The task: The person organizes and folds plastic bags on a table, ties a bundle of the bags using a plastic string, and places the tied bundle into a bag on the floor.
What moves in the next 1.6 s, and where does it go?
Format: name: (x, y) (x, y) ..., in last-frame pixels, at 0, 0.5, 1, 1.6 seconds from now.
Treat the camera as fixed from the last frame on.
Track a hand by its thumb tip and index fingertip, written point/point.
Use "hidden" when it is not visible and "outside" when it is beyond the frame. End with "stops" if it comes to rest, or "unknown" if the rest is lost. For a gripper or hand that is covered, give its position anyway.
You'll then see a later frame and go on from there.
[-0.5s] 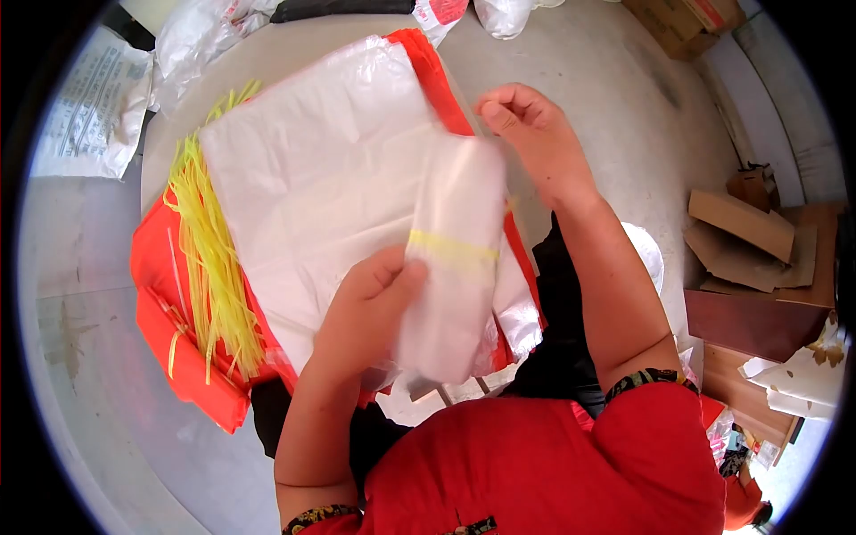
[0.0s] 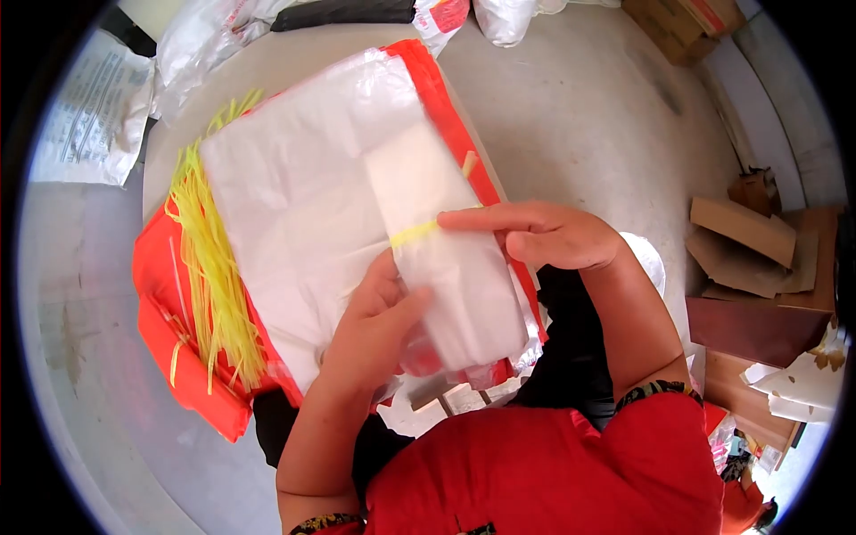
folded plastic bag bundle tied with yellow string: (439, 243) (467, 214) (551, 144) (631, 316)
left hand: (425, 284)/(428, 243) (357, 257)/(335, 204) (363, 252)/(340, 202) (352, 248)/(336, 202)
right hand: (499, 244)/(446, 221) (494, 212)/(474, 205) (572, 128)/(555, 117) (637, 314)/(636, 296)

